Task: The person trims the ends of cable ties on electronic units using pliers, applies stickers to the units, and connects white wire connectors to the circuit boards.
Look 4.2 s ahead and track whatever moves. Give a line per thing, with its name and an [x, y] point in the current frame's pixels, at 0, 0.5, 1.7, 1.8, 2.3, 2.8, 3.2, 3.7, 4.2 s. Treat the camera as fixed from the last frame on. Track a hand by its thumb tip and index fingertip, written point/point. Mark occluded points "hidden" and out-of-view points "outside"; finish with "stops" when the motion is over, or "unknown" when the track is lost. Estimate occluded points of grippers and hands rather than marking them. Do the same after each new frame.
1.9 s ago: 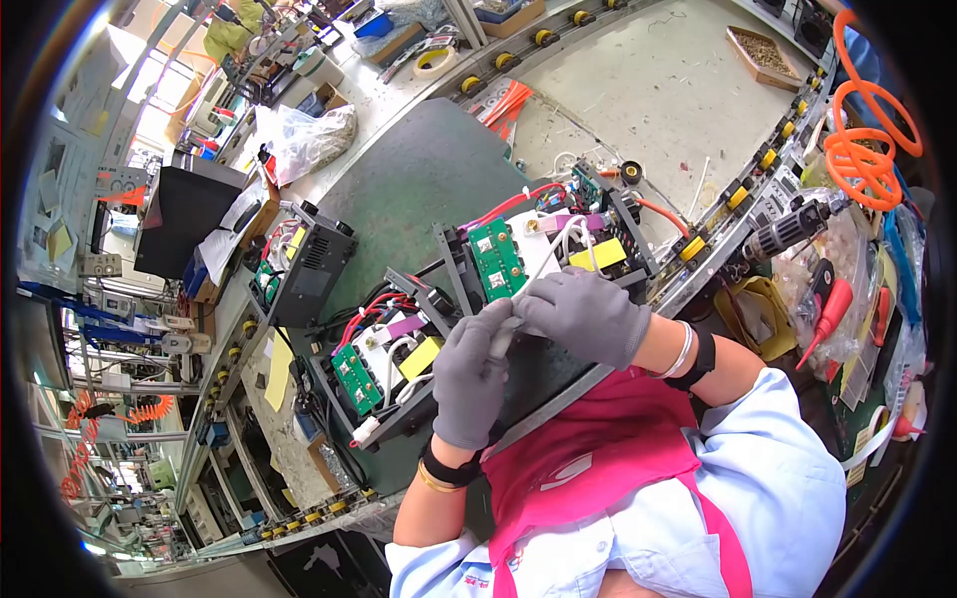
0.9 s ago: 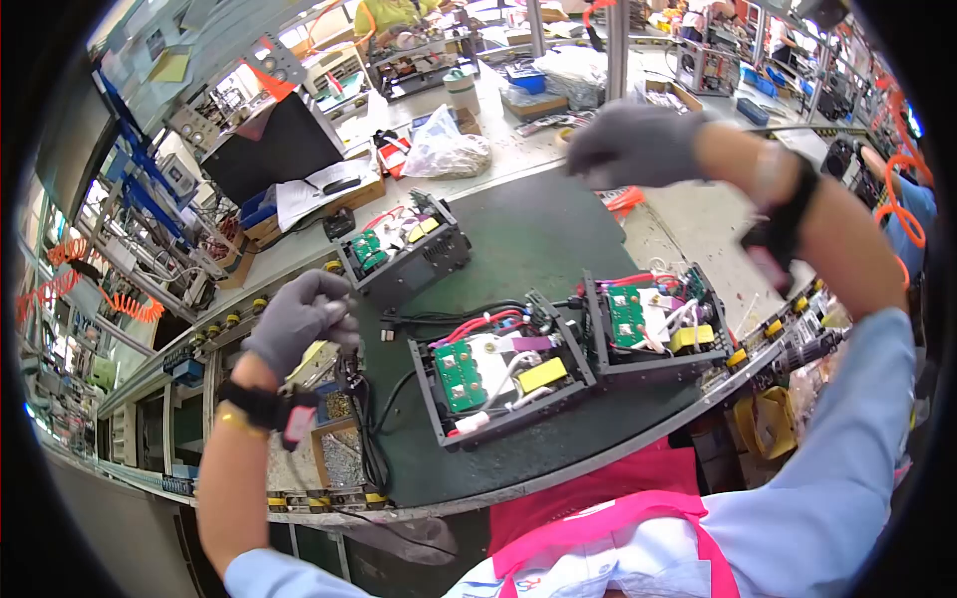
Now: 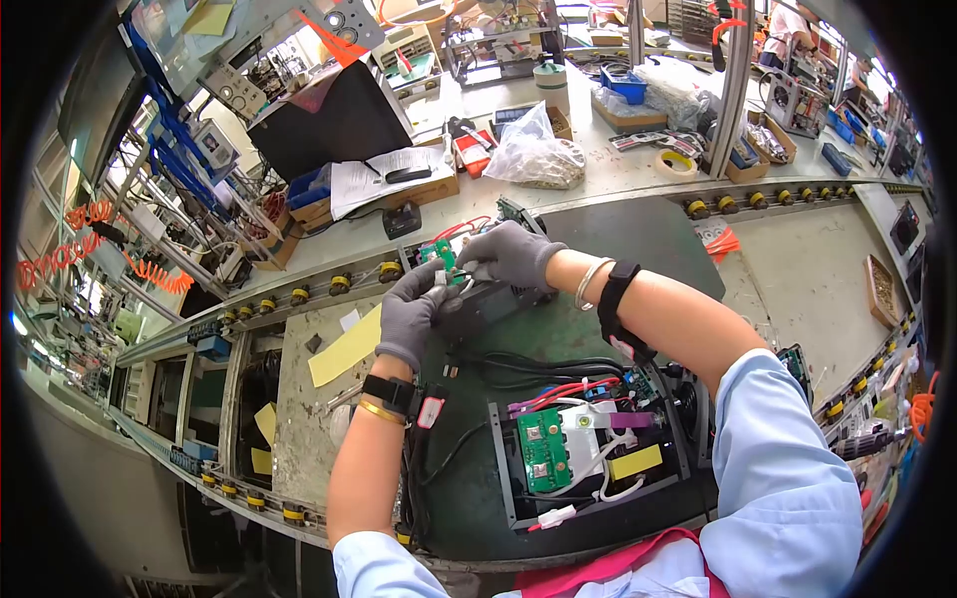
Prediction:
white wire with connector: [459, 286] [461, 282] [452, 285] [453, 285] [454, 282] [458, 280] [467, 269] [482, 270] [479, 276]
left hand: [442, 284]/[442, 261] [451, 287]/[451, 262] [447, 286]/[448, 271] [447, 287]/[448, 272] [447, 289]/[444, 264] [451, 286]/[448, 263] [450, 284]/[450, 273] [478, 303]/[463, 290] [475, 298]/[464, 285]
right hand: [476, 276]/[464, 264] [469, 276]/[461, 264] [472, 276]/[461, 272] [472, 276]/[461, 273] [473, 277]/[466, 275] [473, 271]/[444, 244] [472, 259]/[455, 235] [514, 280]/[494, 255] [499, 287]/[493, 280]

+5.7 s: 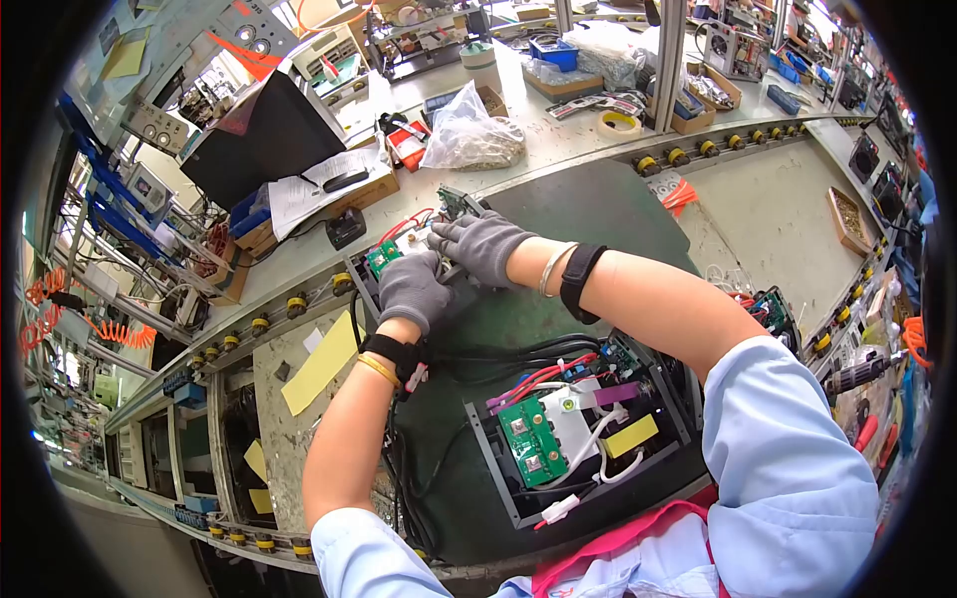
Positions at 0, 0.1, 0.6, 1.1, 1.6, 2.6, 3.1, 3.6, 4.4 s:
white wire with connector: [577, 460] [577, 460] [577, 460] [584, 462] [569, 445] [577, 446] [579, 456] [591, 452] [603, 454]
left hand: [452, 292]/[434, 272] [450, 291]/[435, 272] [449, 302]/[430, 278] [619, 541]/[608, 510] [576, 503]/[580, 486] [590, 493]/[590, 478] [608, 487]/[585, 424] [621, 482]/[599, 413] [615, 499]/[602, 484]
right hand: [478, 274]/[430, 237] [472, 268]/[432, 236] [506, 261]/[459, 226] [682, 487]/[659, 448] [624, 483]/[625, 471] [615, 484]/[605, 475] [618, 469]/[612, 424] [621, 464]/[612, 420] [722, 507]/[743, 483]

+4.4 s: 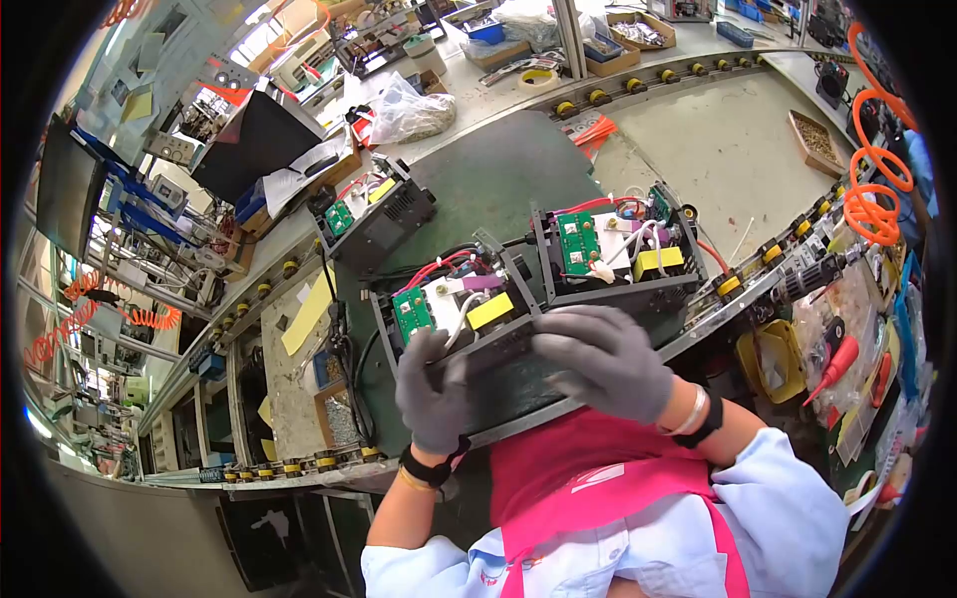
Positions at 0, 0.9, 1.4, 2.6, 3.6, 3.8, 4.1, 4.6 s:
white wire with connector: [624, 248] [612, 259] [602, 264] [625, 254] [620, 266] [623, 256] [643, 249] [634, 263]
left hand: [464, 360]/[427, 328] [604, 304]/[594, 281] [595, 300]/[594, 280] [610, 304]/[615, 235] [613, 278]/[613, 259] [614, 275]/[614, 251] [634, 290]/[628, 262] [639, 300]/[630, 281]
right hand: [560, 373]/[545, 331] [654, 287]/[664, 233] [620, 260]/[623, 242] [637, 296]/[634, 247] [636, 302]/[631, 241] [638, 293]/[635, 241] [643, 291]/[636, 264] [652, 290]/[644, 239]

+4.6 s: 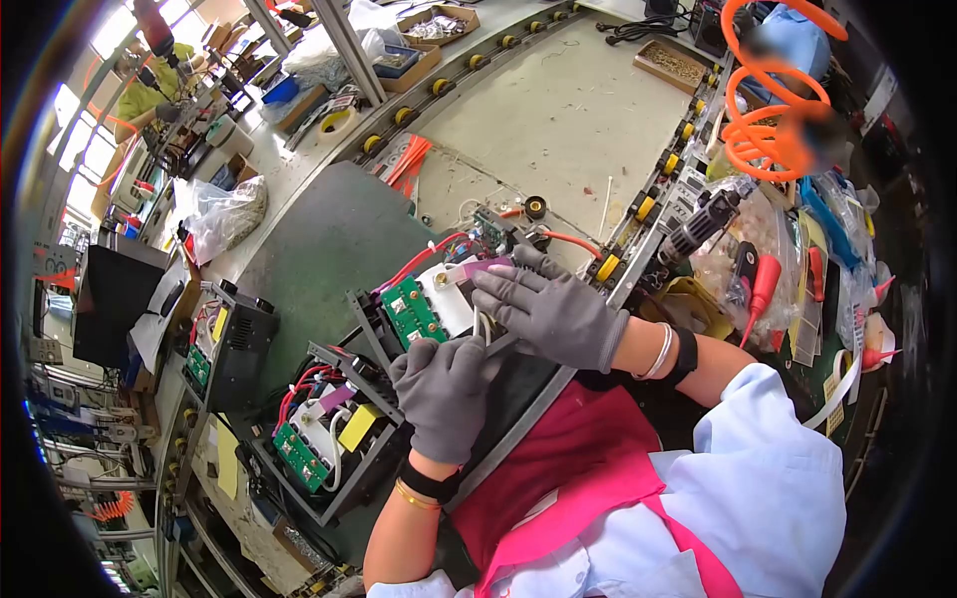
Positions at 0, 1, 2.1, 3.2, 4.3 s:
black open-frame electronic unit: [229, 345] [229, 345] [229, 350] [244, 309] [242, 311]
left hand: [500, 360]/[479, 347] [469, 399]/[447, 370] [192, 370]/[185, 375] [242, 366]/[199, 329] [237, 366]/[195, 327]
right hand: [513, 338]/[479, 291] [519, 337]/[472, 301] [224, 310]/[226, 286] [291, 274]/[257, 224] [332, 326]/[315, 332]

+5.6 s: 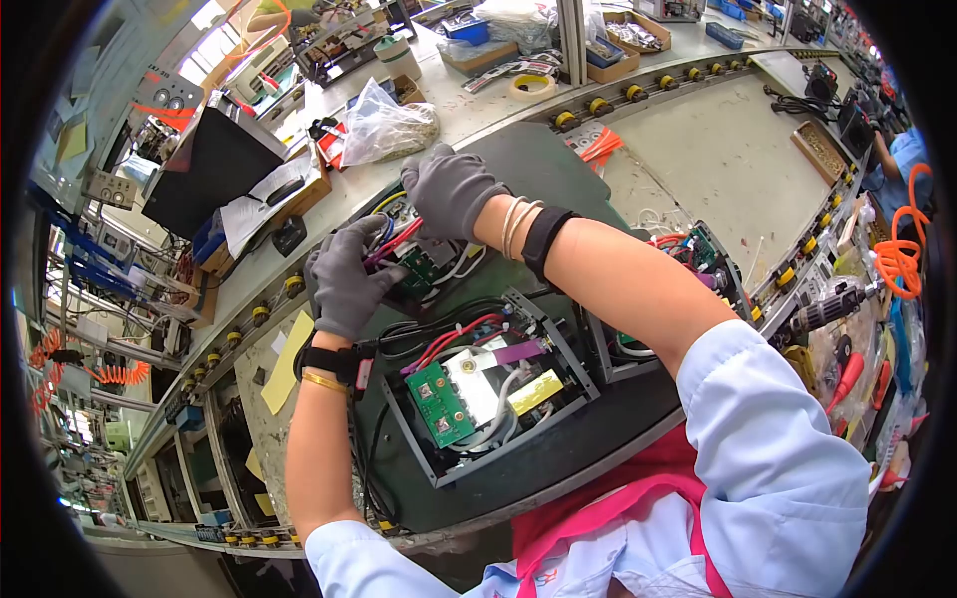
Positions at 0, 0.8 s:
right hand: [426, 211]/[415, 168] [413, 203]/[397, 180]

